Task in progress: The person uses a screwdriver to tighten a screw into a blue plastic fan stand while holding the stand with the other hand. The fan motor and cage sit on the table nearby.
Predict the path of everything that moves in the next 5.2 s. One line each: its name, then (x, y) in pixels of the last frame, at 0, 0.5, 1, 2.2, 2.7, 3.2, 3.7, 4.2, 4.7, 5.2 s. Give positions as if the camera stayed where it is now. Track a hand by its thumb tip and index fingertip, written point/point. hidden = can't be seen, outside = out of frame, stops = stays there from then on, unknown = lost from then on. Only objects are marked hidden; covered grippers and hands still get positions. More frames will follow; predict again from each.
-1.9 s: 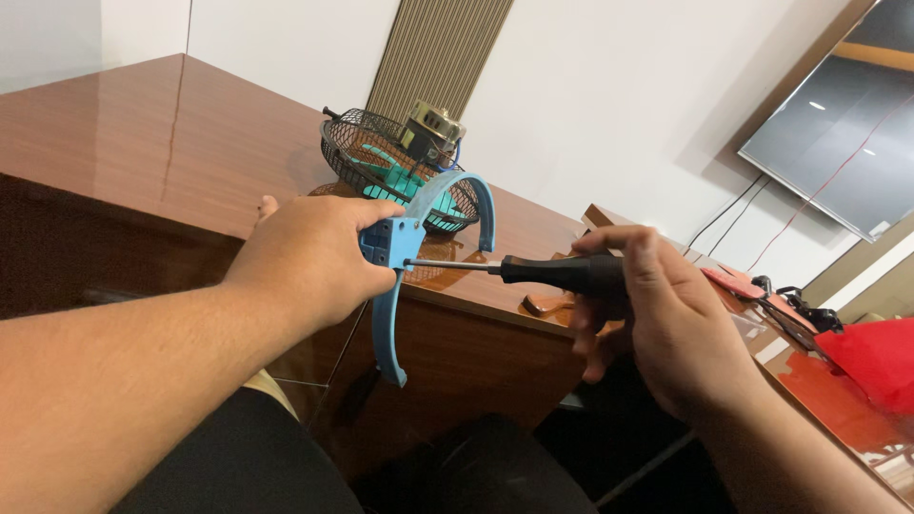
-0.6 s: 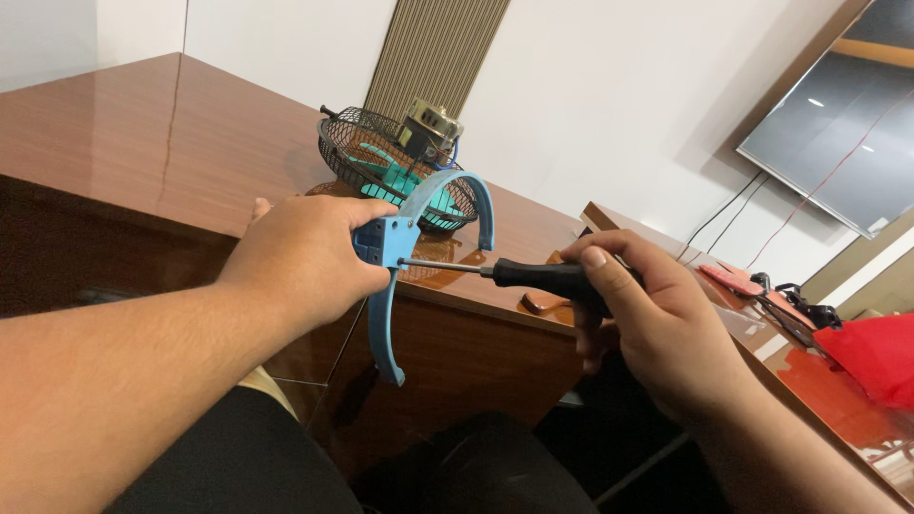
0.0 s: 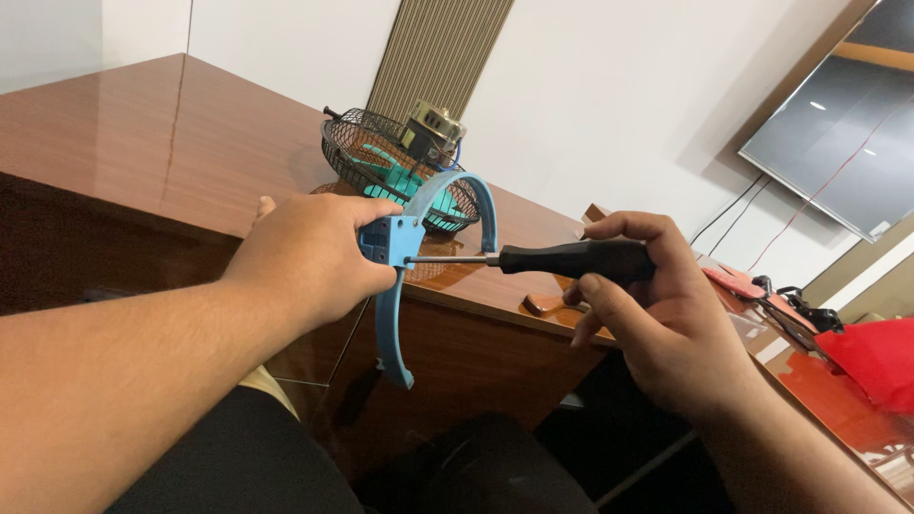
right hand: (590, 281)/(593, 234) (592, 277)/(582, 237) (581, 277)/(574, 239) (599, 279)/(603, 245) (605, 272)/(610, 248) (620, 239)/(579, 249) (597, 284)/(598, 242) (627, 235)/(575, 254) (598, 291)/(601, 253) (599, 254)/(578, 256)

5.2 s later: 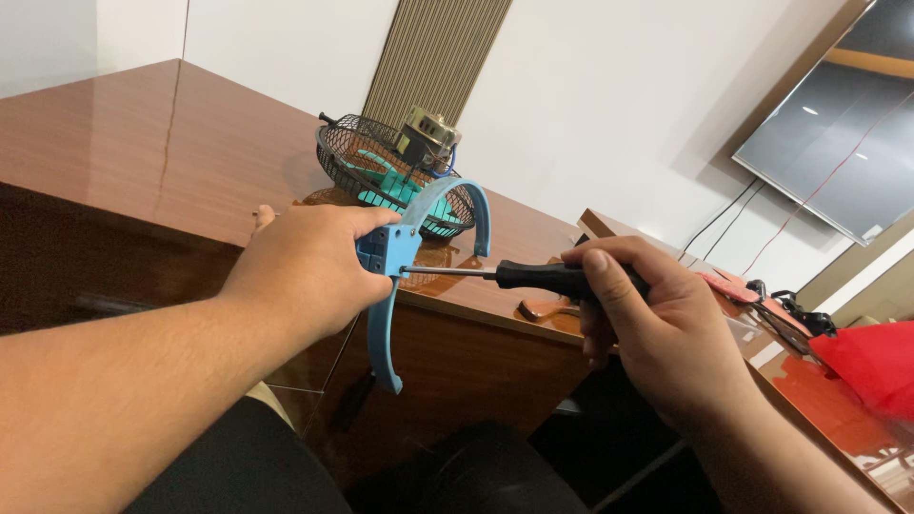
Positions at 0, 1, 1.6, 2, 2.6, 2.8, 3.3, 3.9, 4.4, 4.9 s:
black-handled screwdriver: (526, 276) (536, 261) (543, 264) (534, 268) (532, 264) (532, 269) (530, 266) (534, 263) (535, 262) (532, 272)
right hand: (593, 260)/(573, 262) (619, 265)/(612, 236) (616, 258)/(616, 240) (628, 228)/(578, 248) (605, 271)/(604, 245) (613, 243)/(578, 252) (602, 275)/(603, 242) (609, 268)/(611, 237) (597, 273)/(596, 234) (618, 239)/(569, 252)

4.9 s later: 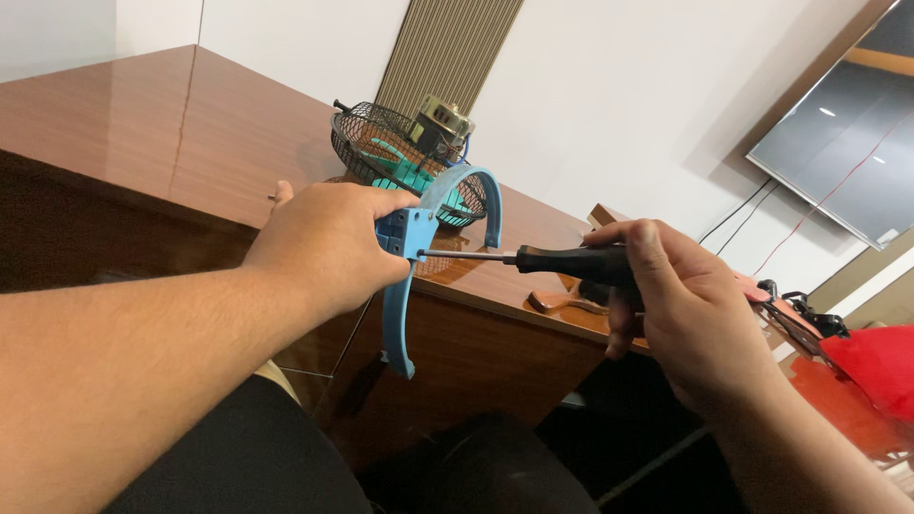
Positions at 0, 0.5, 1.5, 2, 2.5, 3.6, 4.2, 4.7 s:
right hand: (633, 228)/(583, 241) (609, 265)/(601, 228) (607, 287)/(581, 243) (621, 245)/(583, 239) (597, 280)/(597, 245) (611, 264)/(611, 199) (612, 268)/(604, 226) (607, 259)/(601, 241)

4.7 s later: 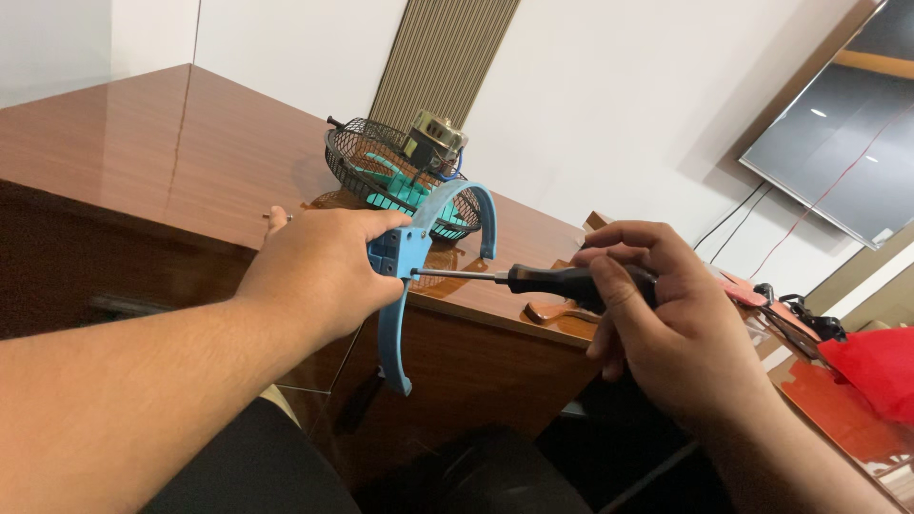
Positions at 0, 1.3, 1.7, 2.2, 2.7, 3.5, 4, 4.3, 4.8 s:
blue plastic fan stand: (408, 253) (408, 252) (412, 251) (406, 250) (408, 250) (419, 238) stops
black-handled screwdriver: (537, 280) (536, 279) (542, 268) (536, 278) (538, 268) (556, 261) (553, 252) stops
left hand: (406, 277)/(414, 235) (403, 280)/(409, 228) (400, 281)/(416, 236) (396, 276)/(410, 230) (399, 279)/(411, 230) (403, 273)/(414, 227) (405, 266)/(416, 216) (402, 266)/(419, 221) (399, 267)/(410, 231)
right hand: (600, 271)/(593, 253) (613, 256)/(587, 244) (614, 294)/(593, 253) (599, 275)/(589, 267) (626, 261)/(596, 240) (652, 246)/(636, 224) (636, 261)/(645, 217) (644, 248)/(623, 241) (622, 269)/(628, 224)

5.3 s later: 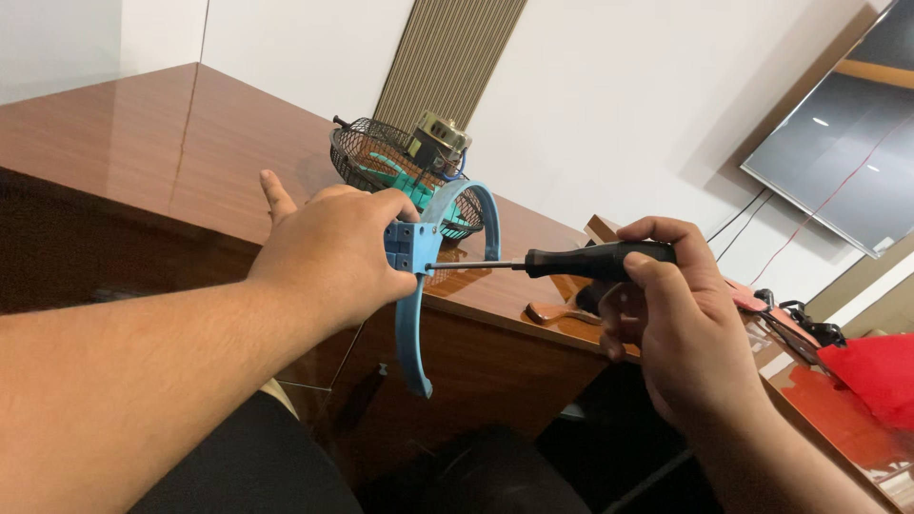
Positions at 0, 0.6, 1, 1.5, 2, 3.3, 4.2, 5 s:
blue plastic fan stand: (421, 248) (417, 246) (416, 246) (414, 245) (412, 243) (414, 245) (426, 236) (424, 228)
left hand: (410, 282)/(409, 245) (404, 276)/(407, 240) (401, 273)/(406, 235) (401, 272)/(405, 237) (396, 268)/(404, 235) (398, 269)/(408, 238) (414, 265)/(414, 240) (414, 260)/(417, 225)
right hand: (636, 251)/(617, 236) (614, 261)/(613, 232) (636, 242)/(591, 253) (624, 275)/(617, 243) (620, 263)/(602, 255) (622, 247)/(597, 251) (641, 251)/(641, 221) (651, 242)/(641, 232)

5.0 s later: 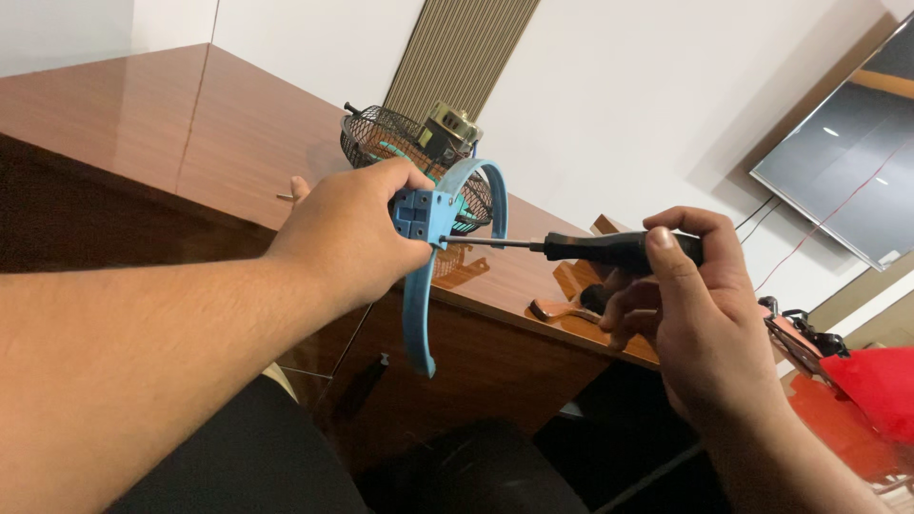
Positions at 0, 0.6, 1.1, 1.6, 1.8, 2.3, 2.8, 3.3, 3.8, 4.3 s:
blue plastic fan stand: (434, 217) (438, 235) (433, 233) (427, 232) (431, 232) (434, 233) (434, 232) (432, 231) stops
black-handled screwdriver: (574, 247) (572, 254) (565, 259) (558, 261) (564, 254) (567, 256) (568, 258) (565, 257) (556, 260) (558, 253)
right hand: (662, 241)/(652, 231) (652, 260)/(649, 228) (644, 257)/(641, 236) (639, 262)/(614, 253) (645, 265)/(643, 223) (650, 258)/(644, 233) (662, 233)/(619, 244) (675, 231)/(623, 242) (656, 245)/(621, 250) (623, 266)/(631, 226)

